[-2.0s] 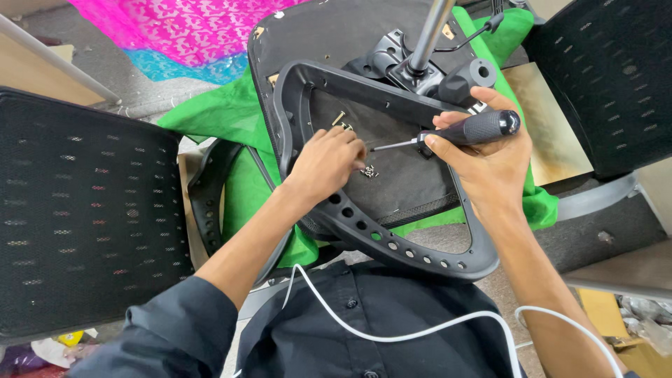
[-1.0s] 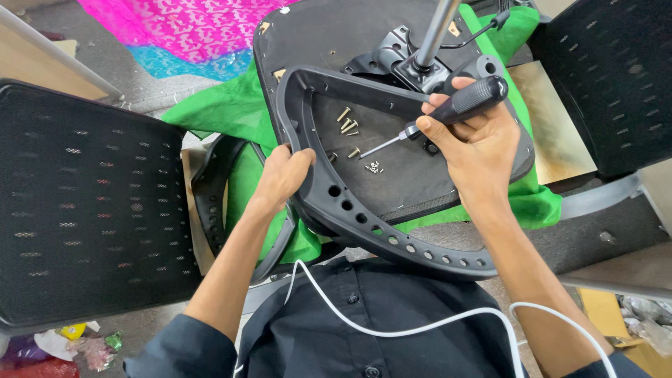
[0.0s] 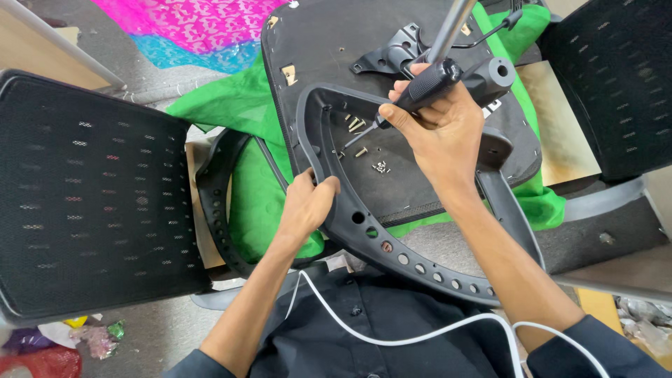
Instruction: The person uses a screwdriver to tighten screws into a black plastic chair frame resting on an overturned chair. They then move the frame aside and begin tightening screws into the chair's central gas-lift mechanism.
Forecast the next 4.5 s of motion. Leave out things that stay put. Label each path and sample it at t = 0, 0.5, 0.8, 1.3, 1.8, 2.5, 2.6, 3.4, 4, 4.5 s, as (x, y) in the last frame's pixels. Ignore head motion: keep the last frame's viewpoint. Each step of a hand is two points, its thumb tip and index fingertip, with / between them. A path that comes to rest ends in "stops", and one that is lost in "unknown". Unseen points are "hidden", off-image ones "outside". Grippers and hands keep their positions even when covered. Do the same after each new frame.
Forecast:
black-handled screwdriver: (407, 100) (376, 87) (373, 83) (374, 83) (371, 82) (369, 80) (370, 79) (356, 87) (352, 90) (349, 85)
left hand: (332, 185)/(330, 183) (340, 165)/(315, 161) (339, 158)/(299, 121) (334, 158)/(300, 123) (336, 160)/(303, 123) (335, 162)/(300, 125) (335, 162)/(300, 125) (335, 164)/(308, 125) stops
right hand: (384, 110)/(412, 71) (349, 104)/(372, 65) (344, 102)/(371, 61) (344, 101)/(375, 60) (344, 105)/(369, 63) (342, 106)/(365, 60) (344, 104)/(366, 57) (345, 111)/(339, 67) (336, 121)/(346, 87) (344, 114)/(347, 79)

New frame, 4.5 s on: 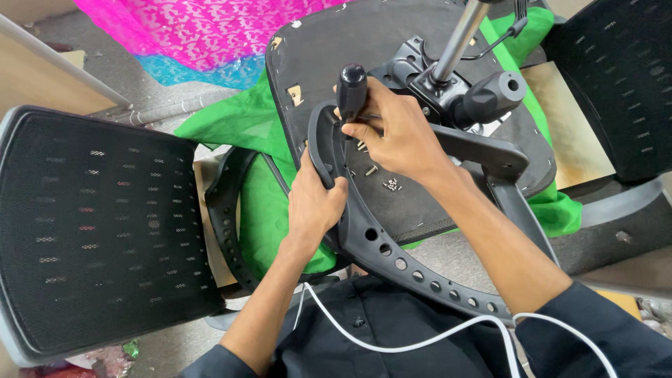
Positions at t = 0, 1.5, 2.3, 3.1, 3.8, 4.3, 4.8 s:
black-handled screwdriver: (351, 99) (341, 99) (361, 98) (366, 97) (358, 97) (373, 99) (382, 102)
left hand: (339, 180)/(308, 140) (332, 174)/(305, 121) (333, 175)/(309, 120) (333, 174)/(309, 120) (334, 175)/(310, 122) (335, 175)/(310, 122) (337, 176)/(315, 125)
right hand: (347, 129)/(348, 93) (336, 133)/(341, 98) (345, 129)/(342, 91) (349, 124)/(347, 84) (348, 131)/(346, 88) (358, 129)/(363, 81) (359, 130)/(371, 84)

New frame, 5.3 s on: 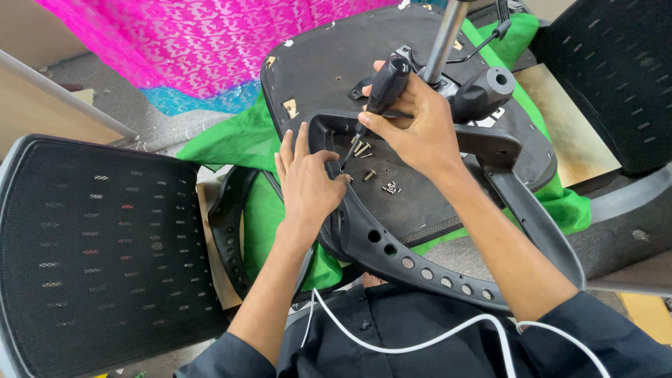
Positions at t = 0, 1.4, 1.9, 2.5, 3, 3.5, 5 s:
black-handled screwdriver: (382, 97) (499, 127) (507, 160) (526, 188) (532, 185) (537, 200) (346, 235)
black plastic armrest frame: (364, 237) (371, 244) (369, 240) (366, 235) (363, 237) (338, 245) (221, 248)
left hand: (345, 183)/(336, 159) (397, 187)/(398, 157) (352, 158)/(340, 130) (342, 188)/(332, 177) (337, 192)/(335, 186) (313, 195)/(316, 186) (269, 315)/(278, 302)
right hand: (364, 118)/(378, 64) (484, 130)/(514, 103) (502, 154)/(523, 138) (511, 166)/(511, 170) (508, 201)/(546, 192) (514, 229)/(499, 222) (319, 265)/(310, 245)

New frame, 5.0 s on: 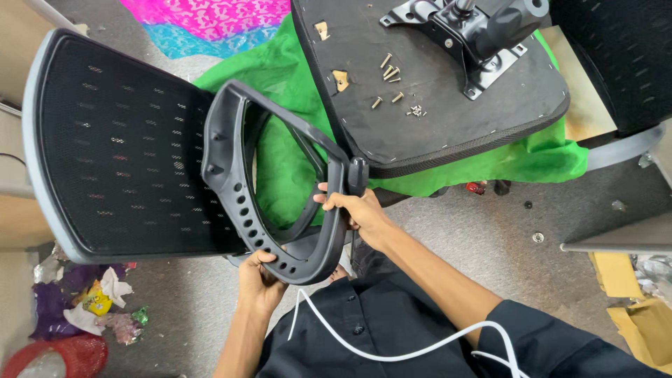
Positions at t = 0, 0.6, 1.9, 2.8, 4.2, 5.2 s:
black-handled screwdriver: (358, 181) (359, 207) (364, 206) (435, 132) outside outside
black plastic armrest frame: (229, 184) (236, 176) (248, 160) (272, 138) stops
gas-lift mechanism with mounting plate: (464, 21) (464, 21) (464, 21) (464, 21) outside outside
left hand: (272, 257)/(281, 247) (272, 235)/(271, 225) (278, 206)/(276, 204) (349, 120)/(355, 119) (502, 79)/(479, 48) (456, 81)/(450, 44)
right hand: (330, 207)/(320, 189) (336, 205)/(348, 208) (345, 207)/(344, 211) (411, 140)/(418, 149) (536, 25)/(556, 2) (501, 19)/(518, 6)

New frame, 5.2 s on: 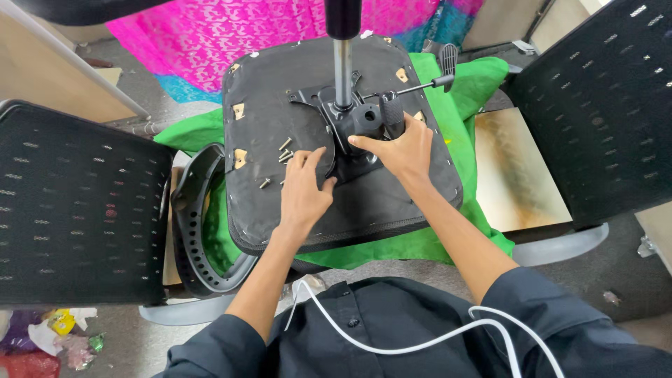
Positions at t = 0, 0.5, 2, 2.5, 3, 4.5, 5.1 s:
black-handled screwdriver: (393, 116) (369, 122) (401, 146) stops
left hand: (330, 182)/(322, 151) (299, 167)/(300, 163) (311, 161)/(308, 160) (311, 162)/(308, 162) (308, 167)/(308, 162) (282, 188)/(276, 173) (297, 174)/(295, 167)
right hand: (353, 139)/(376, 126) (328, 138)/(351, 127) (390, 159)/(396, 150) stops

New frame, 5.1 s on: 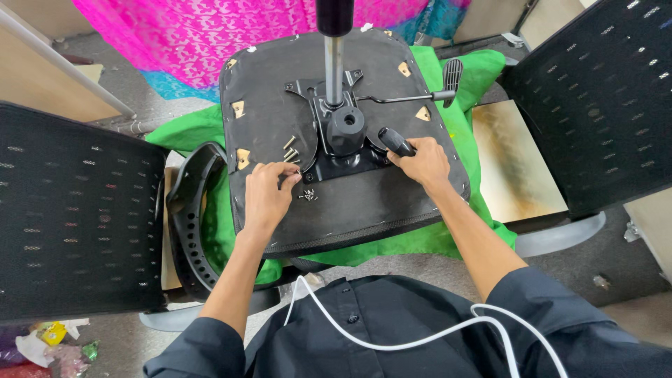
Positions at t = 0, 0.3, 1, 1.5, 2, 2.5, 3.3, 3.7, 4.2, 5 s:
silver bolt: (295, 175) (298, 169) (295, 170) (299, 170) (311, 165) (310, 168) (314, 172) (316, 172) (309, 176) (308, 175)
left hand: (298, 176)/(296, 169) (299, 174)/(300, 164) (295, 174)/(295, 165) (297, 175)/(297, 166) (308, 171)/(310, 162) (308, 171)/(307, 161) (309, 174)/(312, 165) (316, 176)/(314, 164) (314, 181)/(308, 155) (316, 179)/(308, 159)

